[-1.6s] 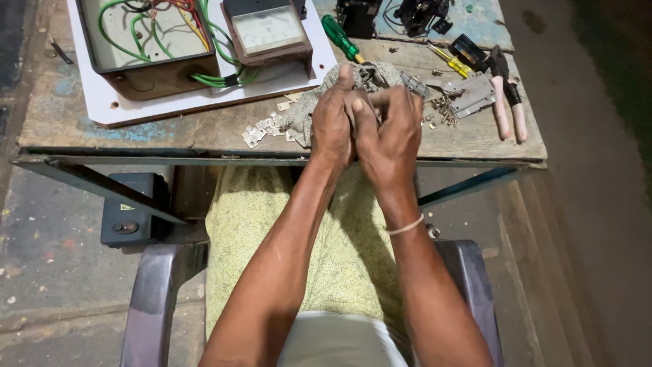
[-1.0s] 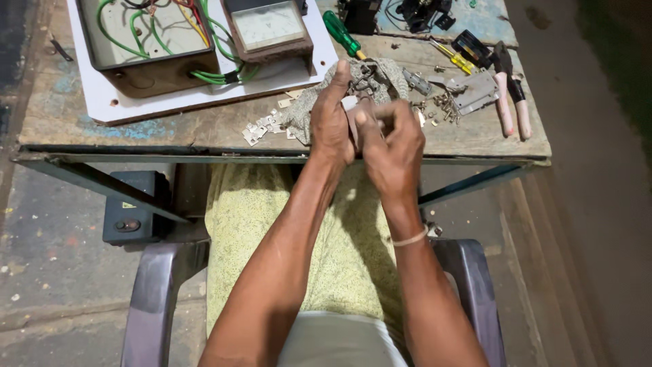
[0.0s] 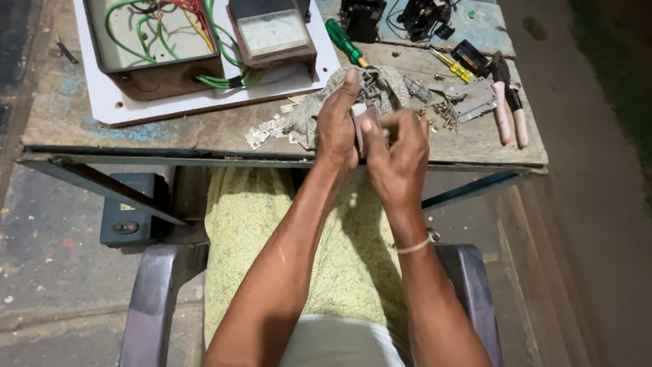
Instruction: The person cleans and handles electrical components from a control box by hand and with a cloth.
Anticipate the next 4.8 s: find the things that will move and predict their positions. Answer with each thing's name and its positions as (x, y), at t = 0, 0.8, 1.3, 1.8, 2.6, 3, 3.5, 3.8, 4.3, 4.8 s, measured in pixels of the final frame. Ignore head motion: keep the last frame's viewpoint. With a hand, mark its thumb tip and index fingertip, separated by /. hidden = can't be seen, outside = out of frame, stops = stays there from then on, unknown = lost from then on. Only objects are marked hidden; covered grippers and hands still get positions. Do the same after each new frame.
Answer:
small whitish rectangular metal block: (360, 111) (355, 112) (351, 110) (348, 115) (344, 122) (351, 120) (379, 110) (379, 114) (360, 117) (356, 113)
brown piece of sandpaper: (365, 127) (362, 129) (362, 125) (357, 114) (380, 147) (379, 155) (400, 137) (395, 134) (379, 128) (369, 131)
left hand: (347, 76)/(357, 91) (339, 81)/(352, 96) (337, 74)/(353, 98) (347, 75)/(363, 107) (319, 75)/(347, 103) (346, 81)/(348, 92) (360, 80)/(366, 91) (373, 74)/(387, 107) (327, 65)/(367, 104) (329, 63)/(356, 102)
right hand: (366, 119)/(381, 125) (365, 116)/(376, 126) (364, 122)/(377, 125) (361, 115)/(376, 122) (384, 138)/(398, 148) (386, 141)/(382, 132) (380, 119)/(396, 109) (376, 123)/(391, 112) (382, 117)/(386, 101) (359, 112)/(371, 119)

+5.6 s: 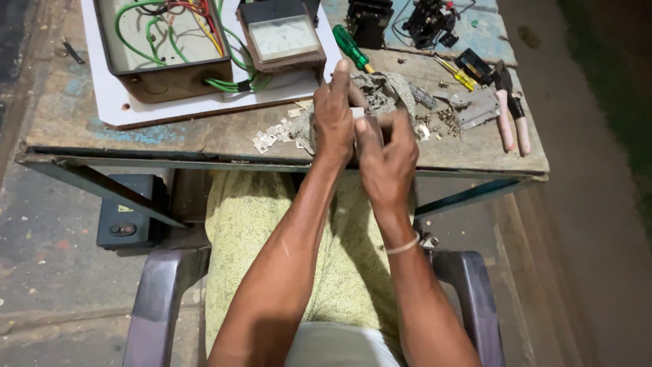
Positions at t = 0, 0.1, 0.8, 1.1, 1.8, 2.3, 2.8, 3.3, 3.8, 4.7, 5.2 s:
brown piece of sandpaper: (370, 129) (371, 112) (375, 121) (372, 136) (370, 130) (370, 125) (374, 106) (365, 106) (363, 129) (368, 125) (368, 106)
right hand: (360, 118)/(374, 130) (363, 113)/(376, 126) (364, 109)/(377, 129) (364, 120)/(378, 136) (362, 114)/(374, 128) (361, 113)/(378, 130) (364, 97)/(378, 118) (357, 99)/(369, 114) (353, 115)/(366, 132) (357, 117)/(371, 131) (360, 104)/(376, 124)

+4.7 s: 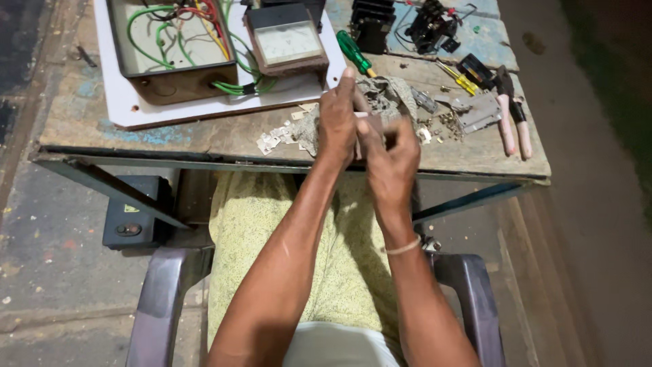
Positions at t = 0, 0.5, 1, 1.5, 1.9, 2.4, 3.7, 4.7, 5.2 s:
small whitish rectangular metal block: (360, 116) (360, 117) (360, 118) (360, 118) (347, 124) (354, 116) (367, 124) (368, 116) (363, 127)
brown piece of sandpaper: (371, 131) (371, 112) (375, 108) (373, 131) (373, 109) (372, 144) (383, 108) (376, 129) (382, 109)
left hand: (347, 71)/(361, 101) (348, 76)/(358, 112) (350, 77)/(372, 107) (344, 72)/(363, 108) (327, 74)/(347, 104) (346, 83)/(349, 93) (366, 89)/(369, 97) (360, 91)/(362, 98) (358, 90)/(361, 96)
right hand: (360, 122)/(374, 136) (363, 110)/(379, 129) (367, 104)/(381, 122) (365, 116)/(382, 132) (373, 97)/(383, 115) (376, 137)/(394, 127) (376, 106)/(389, 121) (366, 119)/(381, 134) (375, 104)/(388, 121)

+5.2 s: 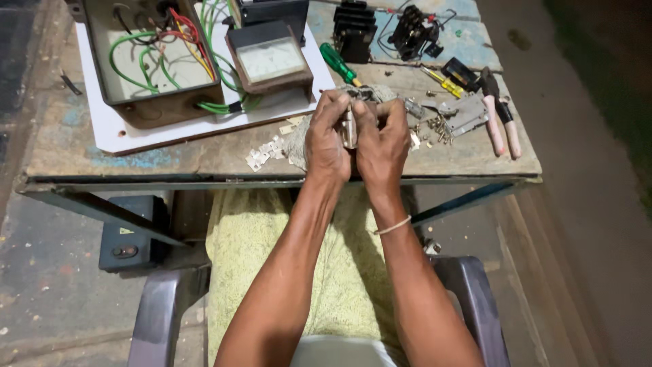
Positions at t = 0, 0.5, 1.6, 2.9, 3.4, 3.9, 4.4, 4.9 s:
small whitish rectangular metal block: (349, 129) (348, 127) (352, 124) (352, 123) (349, 122) (351, 111) stops
brown piece of sandpaper: (368, 110) (367, 107) (372, 107) (373, 97) (366, 104) (364, 122) (361, 132) (359, 123)
right hand: (360, 106)/(374, 122) (361, 101)/(373, 117) (364, 102)/(376, 120) (362, 89)/(375, 109) (356, 97)/(370, 111) (353, 112)/(372, 129) (350, 125)/(368, 134) (349, 117)/(365, 132)

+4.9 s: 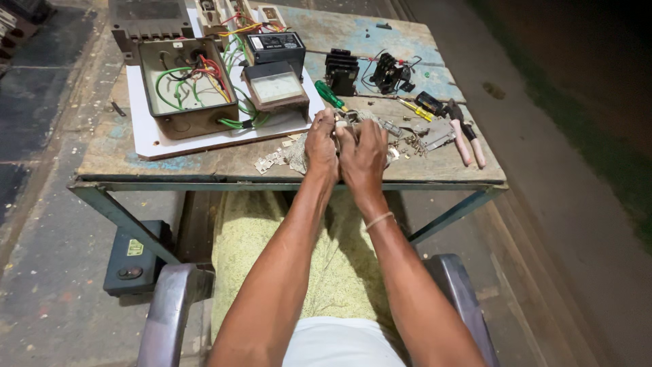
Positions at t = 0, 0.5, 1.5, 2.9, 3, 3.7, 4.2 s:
right hand: (341, 129)/(355, 141) (344, 123)/(357, 133) (345, 113)/(357, 122) (344, 119)/(356, 129) (342, 131)/(355, 141) (343, 112)/(355, 119) (343, 118)/(355, 125)

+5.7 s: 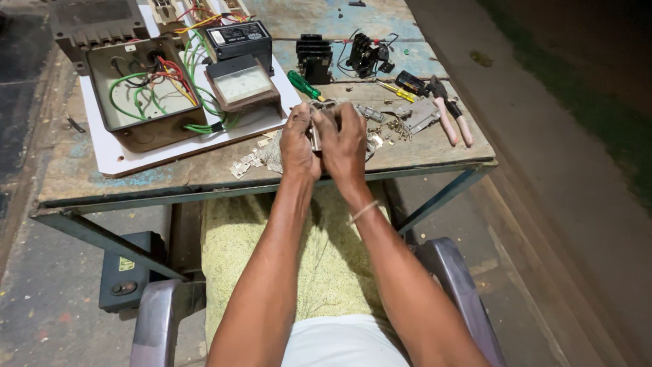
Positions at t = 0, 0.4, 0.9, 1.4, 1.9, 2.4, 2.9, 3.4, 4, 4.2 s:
brown piece of sandpaper: (328, 119) (323, 113) (321, 119) (323, 123) (321, 135) stops
right hand: (315, 114)/(330, 125) (312, 107)/(328, 117) (313, 114)/(326, 120) (313, 117)/(327, 125) (313, 127)/(323, 131) (316, 123)/(327, 130) (316, 128)/(328, 129) (318, 127)/(329, 130) (316, 111)/(328, 116) (316, 128)/(328, 134)

